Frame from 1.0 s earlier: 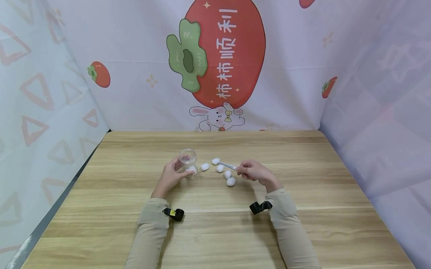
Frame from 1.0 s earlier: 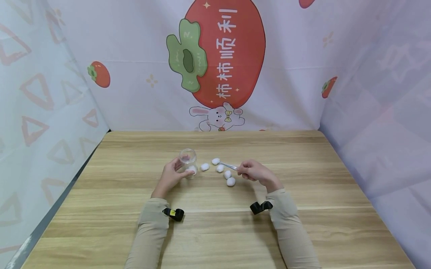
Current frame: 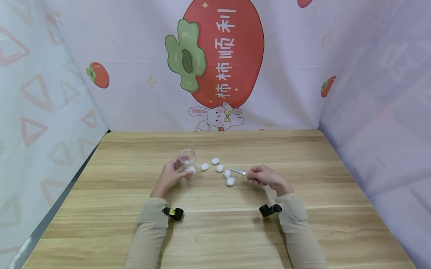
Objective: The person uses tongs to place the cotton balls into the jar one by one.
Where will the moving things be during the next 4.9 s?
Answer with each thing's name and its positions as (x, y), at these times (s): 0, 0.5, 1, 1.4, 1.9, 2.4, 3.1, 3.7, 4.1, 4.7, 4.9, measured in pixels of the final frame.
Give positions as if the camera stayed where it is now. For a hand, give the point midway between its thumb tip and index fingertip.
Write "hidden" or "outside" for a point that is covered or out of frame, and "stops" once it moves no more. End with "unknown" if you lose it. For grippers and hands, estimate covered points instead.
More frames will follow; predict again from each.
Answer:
metal tweezers: (241, 173) (244, 174) (245, 177) (246, 180) (247, 181) (245, 182) (244, 182) (245, 182) (246, 180) (247, 176) (248, 175)
white cotton ball: (230, 182) (230, 182) (230, 182) (230, 182) (230, 182) (230, 182) (231, 181) (232, 180) (232, 178) (232, 175) (233, 173)
right hand: (248, 179) (252, 180) (254, 183) (255, 185) (254, 187) (253, 187) (252, 187) (253, 186) (254, 185) (256, 182) (256, 181)

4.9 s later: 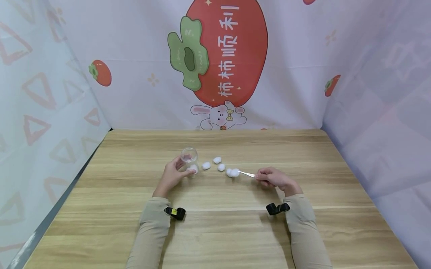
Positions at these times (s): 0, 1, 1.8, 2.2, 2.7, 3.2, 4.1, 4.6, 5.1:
metal tweezers: (250, 175) (246, 171) (239, 165) (233, 163) (229, 160) (225, 158) (216, 154) (212, 153) (209, 154)
white cotton ball: (235, 173) (232, 169) (224, 163) (216, 160) (213, 157) (209, 156) (200, 152) (195, 151) (192, 152)
right hand: (258, 181) (255, 177) (248, 171) (241, 168) (238, 166) (233, 164) (224, 161) (219, 159) (215, 159)

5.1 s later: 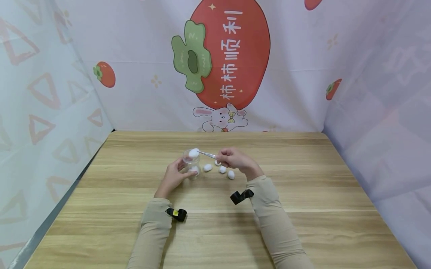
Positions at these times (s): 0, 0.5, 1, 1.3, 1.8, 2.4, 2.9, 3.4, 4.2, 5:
metal tweezers: (211, 155) (209, 157) (208, 158) (208, 158) (210, 158) (215, 158) (219, 158) (223, 160) (229, 165) (238, 166)
white cotton ball: (194, 153) (192, 155) (192, 158) (195, 170) stops
right hand: (217, 161) (216, 163) (217, 163) (217, 164) (217, 165) (222, 165) (226, 166) (230, 168) (236, 171) (244, 174)

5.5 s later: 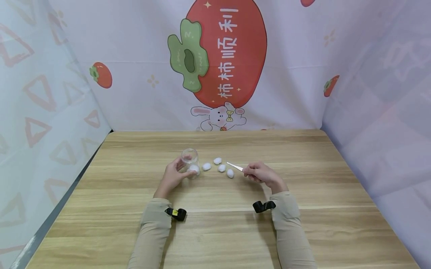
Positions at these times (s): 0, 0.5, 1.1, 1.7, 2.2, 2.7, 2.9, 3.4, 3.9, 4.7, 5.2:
metal tweezers: (238, 167) (241, 169) (244, 173) (244, 175) (243, 176) (241, 177) (241, 177) (241, 177) (242, 177) (242, 173) (243, 171)

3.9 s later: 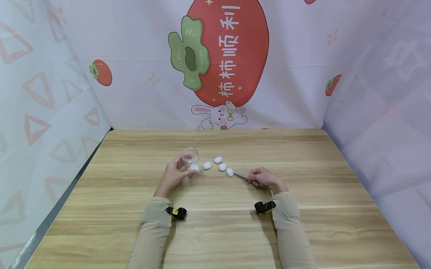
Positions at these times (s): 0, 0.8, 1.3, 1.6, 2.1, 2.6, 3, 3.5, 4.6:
metal tweezers: (242, 176) (242, 172) (243, 170) (242, 169) (241, 168) (241, 166) (238, 164) (234, 161) (229, 157)
white cotton ball: (230, 172) (230, 168) (230, 166) (229, 165) (228, 163) (227, 161) (224, 159) (221, 158) (215, 152)
right hand: (249, 181) (249, 178) (249, 176) (250, 175) (249, 174) (248, 172) (245, 170) (242, 168) (236, 163)

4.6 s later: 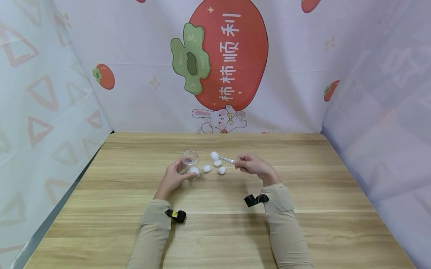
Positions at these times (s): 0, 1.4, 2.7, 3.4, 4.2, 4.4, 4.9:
metal tweezers: (229, 161) (219, 158) (210, 157) (207, 157) (205, 157) stops
white cotton ball: (215, 155) (204, 154) (195, 153) (193, 153) (191, 154) (191, 154) (191, 167)
right hand: (236, 167) (227, 164) (219, 162) (215, 162) stops

